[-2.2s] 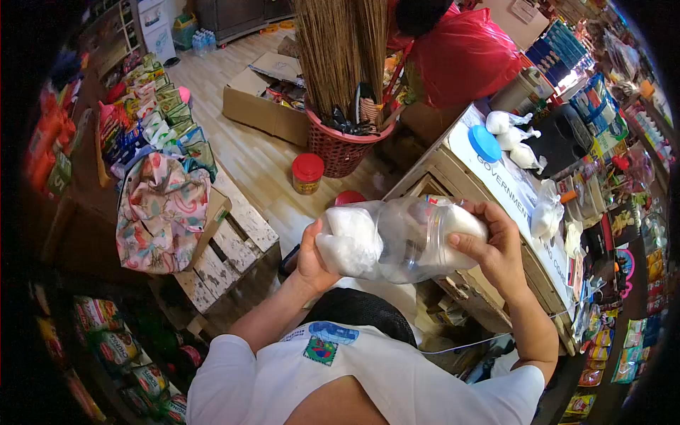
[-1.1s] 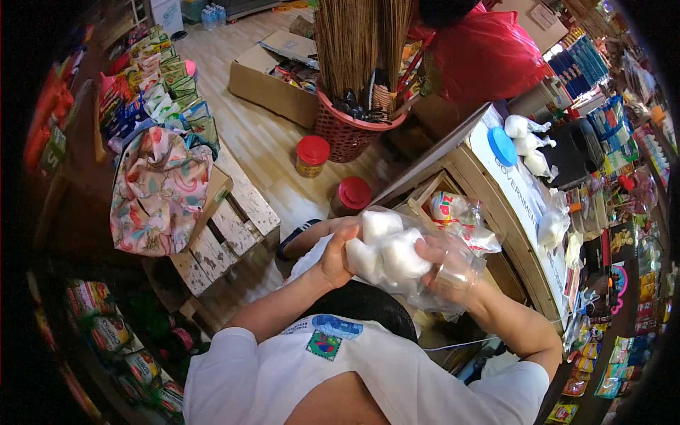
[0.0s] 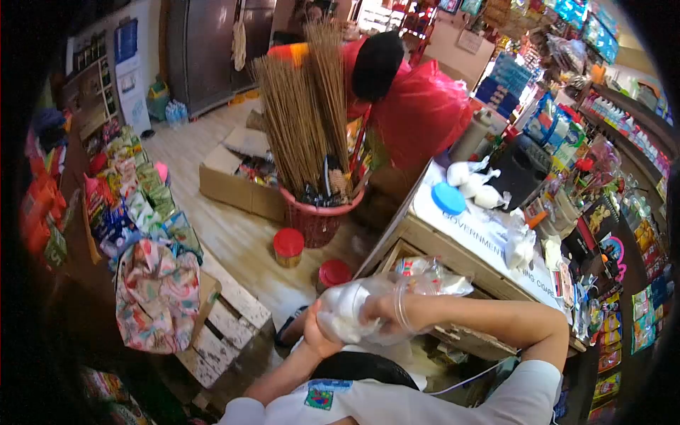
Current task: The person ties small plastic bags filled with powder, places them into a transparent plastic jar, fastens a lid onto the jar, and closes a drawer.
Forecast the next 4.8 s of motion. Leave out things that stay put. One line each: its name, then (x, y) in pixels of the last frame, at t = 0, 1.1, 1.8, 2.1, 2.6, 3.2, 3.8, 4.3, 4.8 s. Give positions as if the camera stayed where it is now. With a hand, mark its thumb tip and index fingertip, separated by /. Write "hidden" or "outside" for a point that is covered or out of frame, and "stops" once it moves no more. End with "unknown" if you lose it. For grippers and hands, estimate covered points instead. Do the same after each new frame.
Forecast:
transparent plastic jar: (367, 311) (358, 315) (343, 281) (345, 294) (325, 307) (336, 308) (322, 306) (343, 311) (354, 318)
small bag of white powder: (351, 305) (333, 311) hidden hidden hidden hidden hidden hidden hidden
small bag of white powder: (517, 249) (517, 249) (517, 249) (517, 249) (517, 249) (511, 243) (490, 224) (428, 274) (383, 311)
left hand: (317, 298)/(351, 289) (295, 304)/(334, 294) (275, 302)/(312, 274) (271, 303)/(333, 284) (298, 309)/(320, 286) (277, 303)/(323, 283) (275, 317)/(309, 286) (278, 306)/(320, 289) (293, 311)/(333, 301)
right hand: (383, 335)/(365, 323) (364, 327)/(349, 316) (376, 328)/(371, 299) (371, 340)/(365, 311) (433, 307)/(433, 277) (499, 247)/(516, 236) (491, 226)/(491, 214) (418, 307)/(421, 262) (389, 321)/(382, 301)

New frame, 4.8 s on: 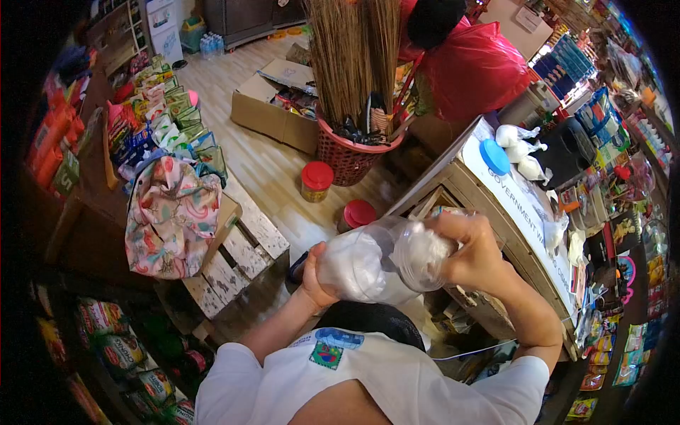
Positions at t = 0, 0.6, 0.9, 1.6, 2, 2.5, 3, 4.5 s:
transparent plastic jar: (382, 259) (378, 272) (372, 270) (380, 264) (370, 251) (380, 258) stops
small bag of white powder: (423, 253) (388, 289) (373, 277) (365, 268) hidden hidden hidden hidden
small bag of white powder: (555, 232) (555, 232) (555, 232) (555, 232) (555, 232) (552, 226) (551, 227) (423, 259)
left hand: (319, 241)/(362, 238) (324, 239)/(361, 235) (318, 241)/(353, 239) (325, 241)/(358, 230) (317, 233)/(355, 224) (328, 236)/(366, 227) (328, 238)/(365, 229) (323, 249)/(342, 221)
right hand: (430, 265)/(427, 240) (393, 295)/(365, 285) (398, 277)/(386, 261) (386, 276)/(373, 250) (468, 257)/(456, 235) (540, 227)/(561, 220) (541, 237)/(557, 217) (435, 250)/(421, 251)

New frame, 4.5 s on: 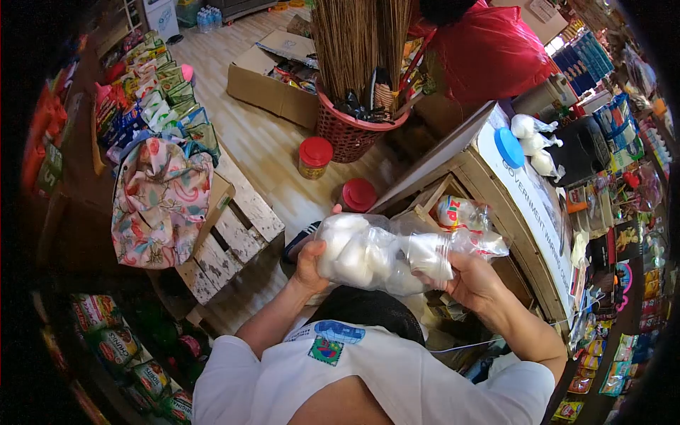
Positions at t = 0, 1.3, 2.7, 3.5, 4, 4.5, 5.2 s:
transparent plastic jar: (382, 255) (386, 274) (387, 265) (374, 245) (352, 220) (357, 238) (380, 254)
small bag of white powder: (429, 256) (399, 271) (392, 279) (382, 246) hidden hidden hidden
small bag of white powder: (543, 163) (543, 163) (543, 163) (543, 163) (541, 160) (529, 158) (532, 184)
left hand: (320, 243)/(342, 209) (336, 249)/(367, 230) (327, 232)/(362, 211) (320, 223)/(354, 197) (293, 215)/(337, 201) (295, 231)/(339, 210) (317, 242)/(363, 220)
right hand: (444, 248)/(427, 246) (421, 279)/(405, 265) (414, 288)/(388, 251) (419, 277)/(409, 266) (540, 181)/(548, 164) (534, 168)/(544, 165) (542, 179)/(552, 187)

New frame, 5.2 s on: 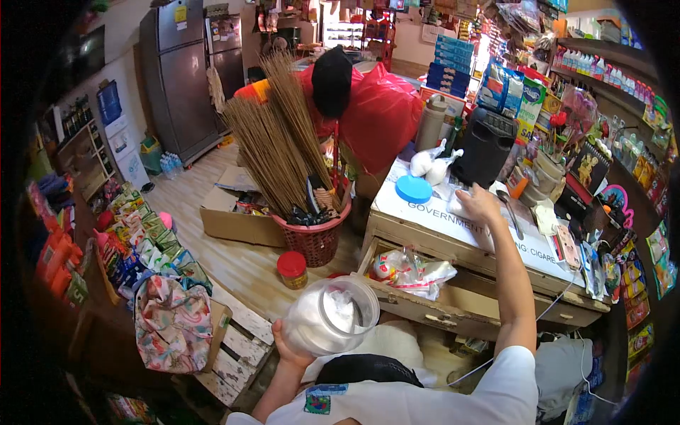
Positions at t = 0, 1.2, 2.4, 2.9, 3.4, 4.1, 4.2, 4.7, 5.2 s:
transparent plastic jar: (329, 317) (331, 316) (334, 319) (341, 328) (341, 332) (338, 326) (336, 322) (321, 321) (303, 305)
small bag of white powder: (465, 200) (399, 271) (372, 303) (361, 334) (353, 336) (343, 334) (341, 327) (327, 326) hidden
left hand: (276, 319)/(311, 298) (277, 317)/(315, 303) (277, 324)/(305, 302) (291, 320)/(317, 303) (291, 322)/(319, 307) (286, 318)/(314, 304) (288, 318)/(317, 304) (276, 319)/(306, 306) (283, 314)/(287, 303)
right hand: (456, 192)/(476, 191) (384, 296)/(378, 259) (367, 313)/(366, 288) (361, 330)/(352, 323) (343, 341)/(338, 323) (338, 329)/(326, 319) (338, 317)/(321, 306) (335, 315)/(326, 309) (305, 318)/(299, 304)

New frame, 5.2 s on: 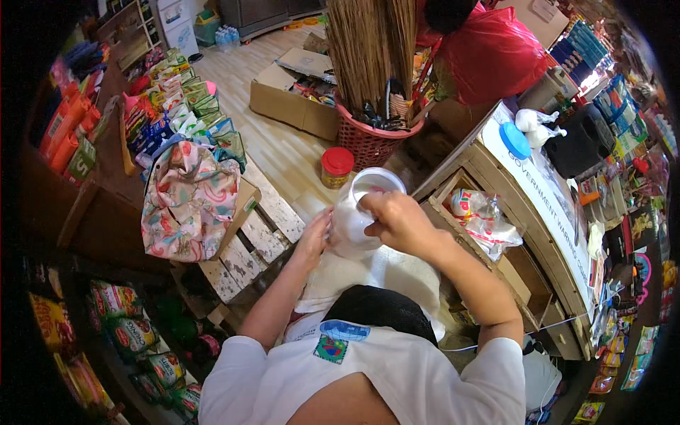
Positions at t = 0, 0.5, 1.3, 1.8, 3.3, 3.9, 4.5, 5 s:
transparent plastic jar: (363, 215) (385, 218) (394, 215) (395, 217) (381, 217) stops
small bag of white powder: (539, 135) (539, 135) (539, 135) (544, 146) (380, 211) stops
left hand: (332, 216)/(336, 204) (382, 243)/(381, 198) (388, 241)/(383, 203) (388, 243)/(382, 207) (380, 243)/(365, 176) (380, 244)/(378, 183) stops
right hand: (370, 232)/(369, 214) (383, 227)/(378, 223) (531, 137)/(551, 132) (539, 144)/(547, 136) (395, 224)/(384, 209) (388, 218)/(379, 212) (391, 205)/(391, 198) (378, 214)/(377, 210)

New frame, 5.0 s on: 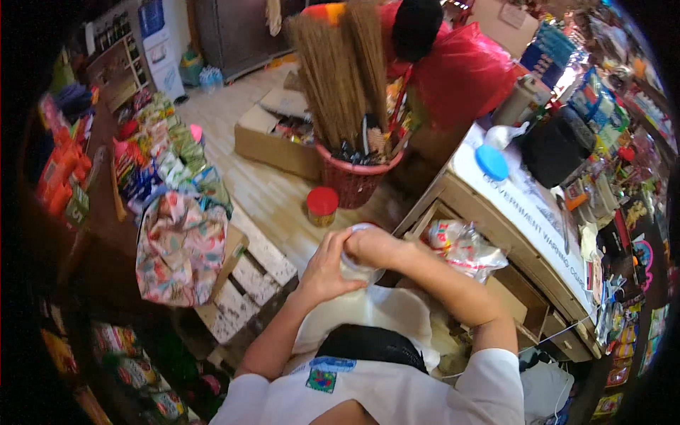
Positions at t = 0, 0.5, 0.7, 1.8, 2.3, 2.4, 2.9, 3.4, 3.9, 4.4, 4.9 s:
transparent plastic jar: (361, 256) (365, 262) (362, 258) (367, 258) (342, 261) (342, 262) (354, 263) stops
small bag of white powder: (498, 137) (498, 137) (498, 137) (451, 163) (343, 243) (344, 250) (355, 258) (351, 253) (349, 255) hidden hidden
left hand: (363, 283)/(350, 228) (362, 286)/(350, 232) (361, 284)/(347, 229) (365, 288)/(353, 231) (348, 285)/(313, 219) (348, 287)/(316, 219) (358, 290)/(344, 243) (355, 283)/(333, 223) (357, 285)/(338, 225) (355, 286)/(336, 226) (360, 292)/(341, 230)
right hand: (357, 254)/(356, 251) (369, 254)/(360, 246) (465, 146)/(473, 138) (447, 178)/(450, 126) (345, 260)/(345, 233) (353, 265)/(350, 240) (371, 264)/(357, 256) (364, 262)/(357, 256) (355, 260)/(349, 254) (447, 160)/(456, 151) (475, 170)/(487, 151)

